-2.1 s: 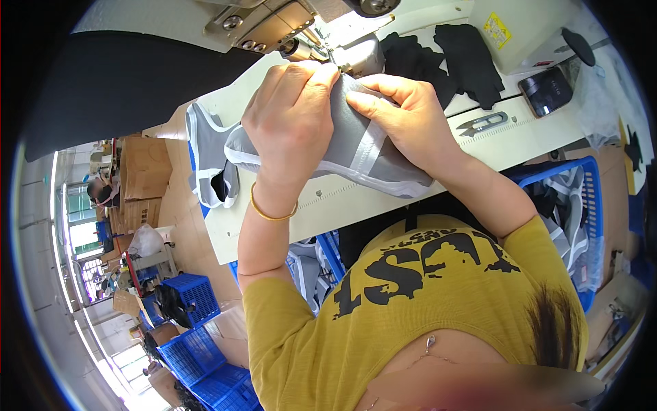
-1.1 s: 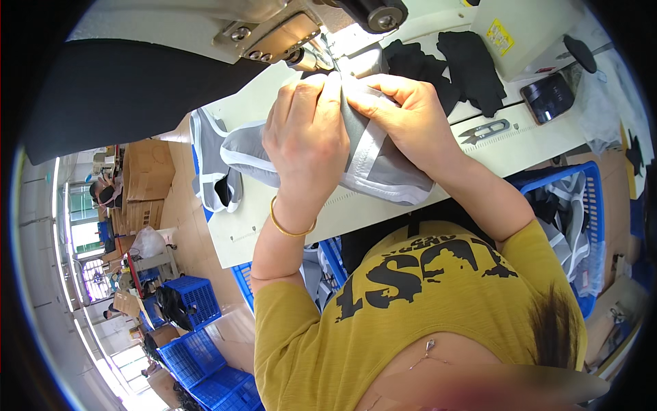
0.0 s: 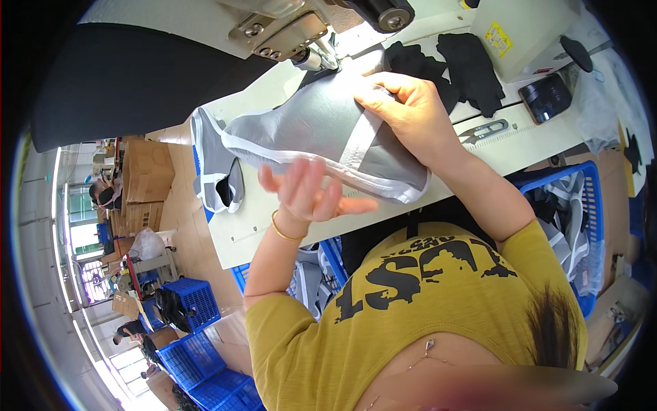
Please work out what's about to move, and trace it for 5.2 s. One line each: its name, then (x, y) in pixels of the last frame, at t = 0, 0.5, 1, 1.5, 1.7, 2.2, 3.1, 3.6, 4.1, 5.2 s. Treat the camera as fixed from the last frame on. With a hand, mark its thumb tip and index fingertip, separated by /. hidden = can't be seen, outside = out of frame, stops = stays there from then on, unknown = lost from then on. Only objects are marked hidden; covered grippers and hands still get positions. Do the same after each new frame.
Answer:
grey shoe upper with white trim: (334, 134) (326, 183) (320, 199) (346, 206) (346, 206) (348, 214) (348, 223) (349, 223) (349, 220) (302, 164)
left hand: (340, 146)/(328, 123) (284, 175)/(277, 155) (306, 194)/(279, 175) (354, 182)/(358, 177) (357, 180)/(359, 174) (348, 182)/(358, 168) (360, 186)/(360, 179) (364, 187)/(362, 180) (369, 187)/(365, 179) (322, 115)/(322, 104)
right hand: (360, 96)/(353, 96) (336, 164)/(318, 138) (362, 172)/(357, 167) (369, 149)/(369, 149) (364, 171)/(365, 162) (393, 172)/(371, 168) (381, 184)/(386, 176) (387, 187)/(389, 178) (397, 183)/(396, 172) (366, 133)/(365, 134)

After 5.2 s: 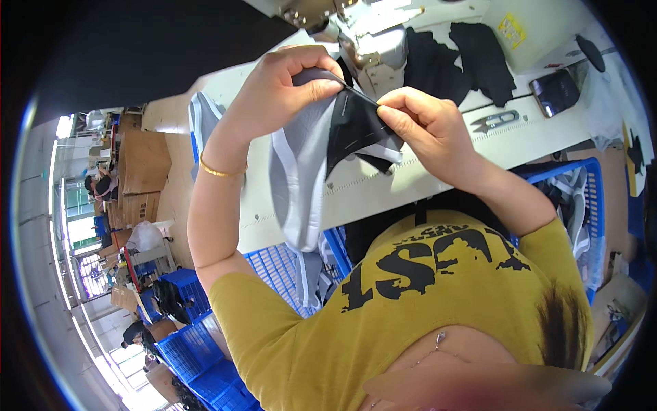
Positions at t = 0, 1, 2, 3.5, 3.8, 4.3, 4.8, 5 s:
grey shoe upper with white trim: (313, 144) (292, 96) (270, 73) (259, 66) (255, 65) (262, 64) (281, 51) (284, 50)
left hand: (335, 93)/(335, 82) (312, 41)/(313, 26) (366, 103)/(363, 76) (343, 79)/(359, 53) (344, 73)/(353, 56) (353, 67)/(362, 61) (348, 81)/(355, 58) (348, 83)/(355, 56)
right hand: (383, 113)/(381, 114) (381, 65)/(370, 71) (376, 79)/(361, 81) (361, 76)/(354, 90) (357, 76)/(344, 82) (360, 83)/(355, 95) (358, 88)/(337, 80) (358, 91)/(336, 75)

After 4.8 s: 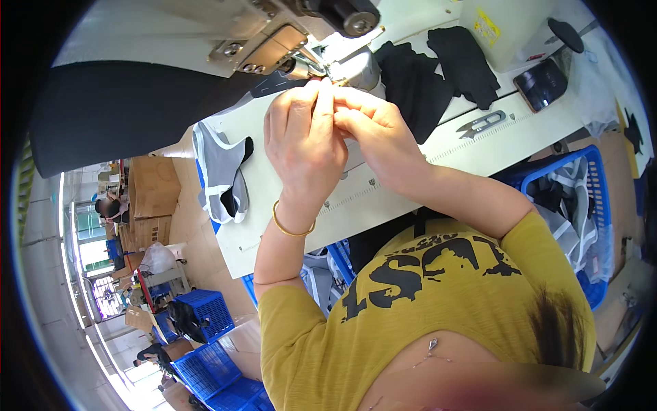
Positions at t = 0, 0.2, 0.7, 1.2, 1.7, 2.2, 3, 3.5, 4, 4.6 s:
grey shoe upper with white trim: (262, 88) (265, 87) (267, 85) (280, 87) (290, 93) (335, 205) hidden hidden hidden hidden
grey shoe upper with white trim: (221, 167) (221, 167) (221, 167) (221, 167) (221, 167) (221, 167) (219, 166) (329, 207) (346, 212) (364, 208)
left hand: (326, 108)/(329, 87) (327, 110)/(329, 85) (326, 112)/(326, 84) (329, 126)/(272, 96) (274, 101)/(269, 82) (303, 230)/(326, 198) (228, 174)/(225, 174) (321, 190)/(315, 198) (308, 184)/(318, 173) (320, 150)/(328, 167)
right hand: (334, 115)/(315, 109) (334, 118)/(313, 105) (328, 123)/(307, 95) (335, 121)/(314, 95) (350, 132)/(331, 115) (360, 209)/(359, 137) (510, 185)/(494, 155) (331, 169)/(313, 139) (363, 195)/(368, 184) (402, 190)/(403, 184)

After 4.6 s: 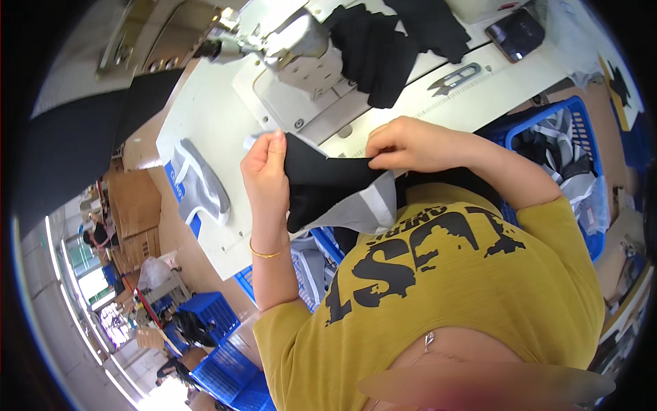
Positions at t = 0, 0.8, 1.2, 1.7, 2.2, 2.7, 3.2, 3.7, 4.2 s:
grey shoe upper with white trim: (334, 190) (350, 177) (345, 183) (359, 205) (363, 208) (368, 202) (369, 199) (371, 202) (362, 194)
black fabric piece: (433, 23) (424, 18) (418, 76) (334, 167) (335, 168) (336, 168) (330, 168) (326, 174) (324, 162)
left hand: (280, 132)/(291, 149) (287, 120)/(296, 135) (283, 120)/(297, 136) (292, 134)/(310, 134) (295, 138)/(311, 134) (300, 142)/(309, 134) (299, 140)/(304, 132) (291, 145)/(300, 139) (292, 130)/(295, 125)
right hand: (376, 161)/(376, 154) (427, 7)/outside (428, 53)/(430, 43) (322, 151)/(334, 146) (329, 143)/(334, 144) (329, 141)/(336, 141) (350, 146)/(352, 141) (356, 147)/(361, 143) (349, 140)/(341, 130)

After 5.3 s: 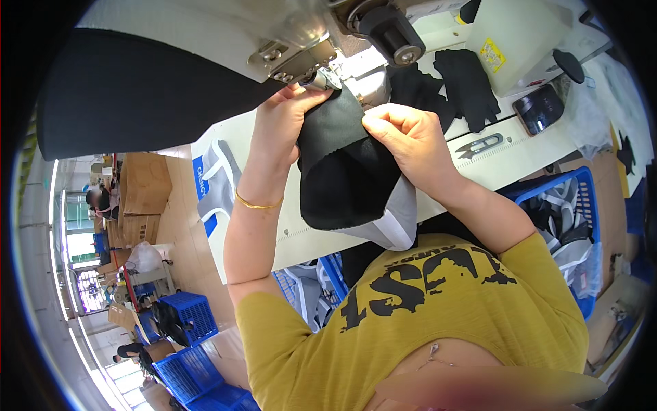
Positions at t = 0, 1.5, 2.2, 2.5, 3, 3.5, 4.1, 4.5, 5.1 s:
grey shoe upper with white trim: (359, 185) (363, 197) (359, 181) (359, 175) (362, 171) (362, 164) (349, 160) (320, 175) (336, 221)
black fabric piece: (334, 125) (322, 107) (315, 95) (315, 91) (317, 91) (314, 90) (305, 102) (284, 112) hidden
left hand: (321, 90)/(314, 85) (340, 146)/(351, 129) (332, 129)/(342, 115) (325, 122)/(339, 103) (331, 119)/(343, 100) (328, 112)/(336, 95) (282, 131)/(268, 116) (281, 156)/(280, 137) (306, 196)/(316, 193)
right hand: (366, 121)/(366, 131) (372, 148)/(364, 140) (367, 127)/(355, 125) (364, 112)/(356, 114) (375, 123)/(362, 120) (372, 111)/(380, 125) (369, 108)/(376, 114) (357, 159)/(357, 159) (414, 250)/(397, 233)

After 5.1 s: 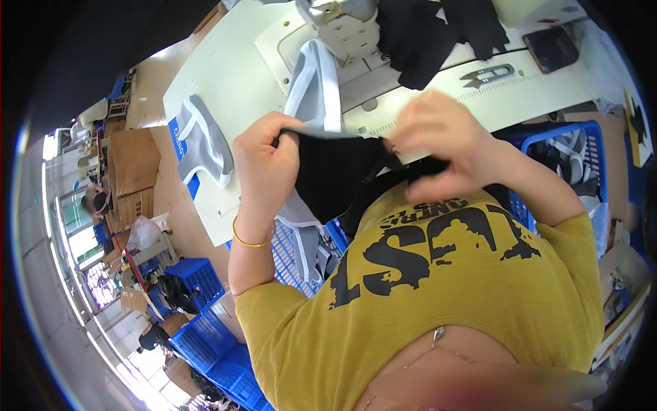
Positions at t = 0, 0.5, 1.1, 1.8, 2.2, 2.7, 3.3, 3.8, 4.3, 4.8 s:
grey shoe upper with white trim: (323, 159) (335, 145) (331, 144) (340, 140) (340, 146) (331, 178) (333, 180) (332, 184) (329, 172) (331, 180)
black fabric piece: (415, 39) (415, 39) (415, 39) (421, 44) (426, 48) (369, 163) (378, 166) (368, 156) (361, 150) (362, 149)
left hand: (286, 134)/(297, 128) (322, 155)/(338, 137) (316, 117)/(316, 120) (321, 112)/(321, 114) (320, 115)/(320, 117) (312, 120)/(324, 126) (317, 127)/(329, 129) (322, 136)/(320, 132) (318, 143)/(314, 139) (318, 142)/(315, 136)
right hand: (420, 190)/(400, 170) (369, 102)/(375, 105) (434, 32)/(441, 26) (445, 49)/(451, 44) (456, 41)/(458, 25) (357, 142)/(361, 131) (357, 137)/(359, 123) (375, 128)/(380, 118) (377, 115)/(382, 114) (377, 116)/(388, 112)

